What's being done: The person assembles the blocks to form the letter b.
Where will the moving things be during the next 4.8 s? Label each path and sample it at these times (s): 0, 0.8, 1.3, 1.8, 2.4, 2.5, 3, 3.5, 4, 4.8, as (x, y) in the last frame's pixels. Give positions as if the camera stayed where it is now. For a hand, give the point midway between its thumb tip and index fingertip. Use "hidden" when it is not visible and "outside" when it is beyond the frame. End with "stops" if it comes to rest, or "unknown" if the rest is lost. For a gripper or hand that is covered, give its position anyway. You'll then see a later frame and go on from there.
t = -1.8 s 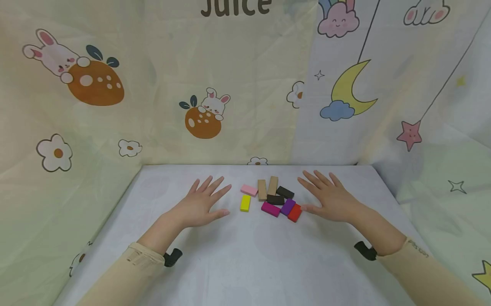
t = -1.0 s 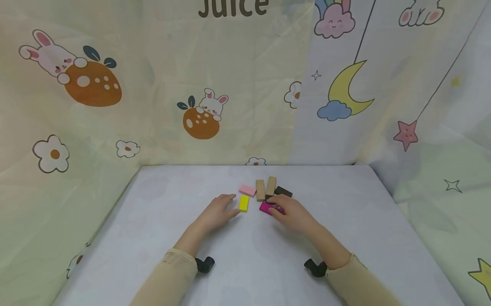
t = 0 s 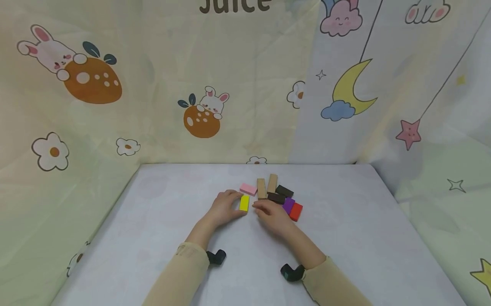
yellow block: (244, 203) (245, 222) (245, 221) (245, 221) (244, 222) (245, 223) (245, 223) (245, 223) (246, 227) (246, 228)
light pink block: (248, 189) (247, 190) (248, 190) (246, 193) (245, 194) (245, 195) (245, 195) (245, 198) (247, 206) (246, 209)
left hand: (246, 205) (246, 225) (247, 224) (247, 225) (247, 224) (247, 225) (246, 225) (246, 225) (247, 229) (245, 231)
right hand: (255, 209) (250, 205) (251, 204) (250, 205) (249, 196) (249, 195) (248, 194) (247, 198) (249, 207) (248, 211)

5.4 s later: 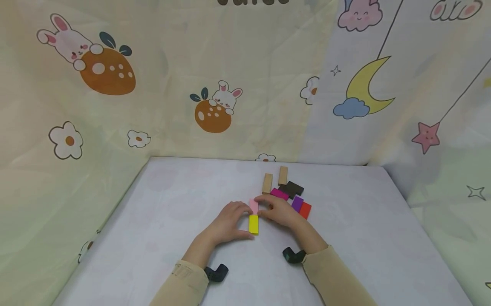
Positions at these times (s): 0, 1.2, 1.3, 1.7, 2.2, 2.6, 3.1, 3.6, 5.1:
natural wooden block: (267, 184) (267, 184) (267, 184) (267, 184) (265, 185) (265, 185) (265, 185) (265, 185) (256, 188)
magenta block: (279, 194) (280, 191) (281, 191) (284, 189) (288, 186) stops
right hand: (257, 208) (263, 200) (266, 198) (275, 193) (269, 195) (268, 187) (269, 184) (268, 184) (258, 189)

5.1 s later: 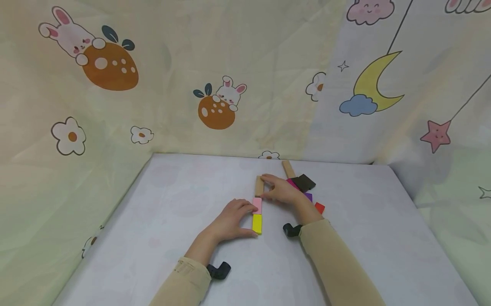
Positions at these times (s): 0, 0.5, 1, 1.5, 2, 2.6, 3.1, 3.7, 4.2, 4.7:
natural wooden block: (288, 169) (288, 169) (288, 169) (288, 169) (288, 169) (288, 168) (283, 174) (279, 182) stops
right hand: (261, 187) (260, 187) (260, 185) (261, 185) (275, 183) (288, 181) (282, 185) (281, 185) (282, 181) (282, 181)

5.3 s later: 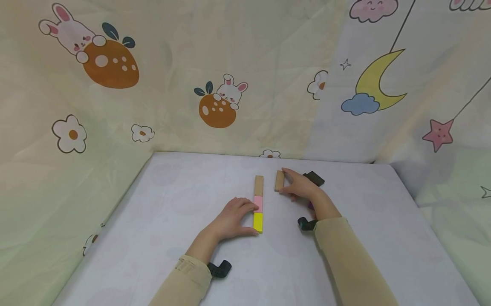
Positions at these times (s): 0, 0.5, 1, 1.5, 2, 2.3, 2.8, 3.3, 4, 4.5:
natural wooden block: (279, 180) (280, 180) (277, 178) (272, 174) (268, 170) (266, 168) (262, 165) stops
right hand: (283, 180) (283, 182) (280, 179) (274, 173) (270, 169) (269, 167) (264, 165) stops

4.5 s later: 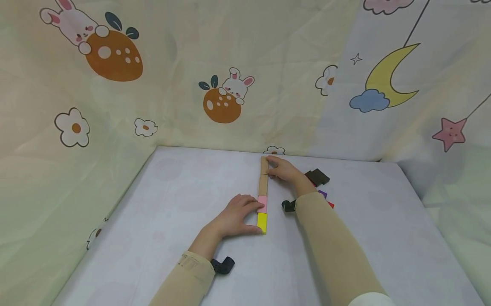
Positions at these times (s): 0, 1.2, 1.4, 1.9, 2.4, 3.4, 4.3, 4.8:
red block: (331, 205) (331, 205) (331, 205) (331, 205) (329, 208) (324, 214) (313, 215) (313, 215)
right hand: (268, 164) (268, 166) (270, 170) (283, 192) (316, 205) (324, 216) (314, 218) (313, 215)

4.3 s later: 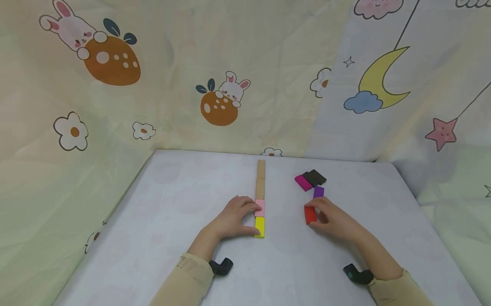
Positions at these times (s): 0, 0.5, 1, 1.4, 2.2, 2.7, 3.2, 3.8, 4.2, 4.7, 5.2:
red block: (310, 215) (309, 214) (308, 212) (306, 211) (305, 210) (296, 199) (285, 184) (278, 180) (275, 181) stops
right hand: (311, 217) (310, 215) (310, 214) (311, 215) (311, 214) (301, 203) (289, 187) (283, 182) (279, 182) stops

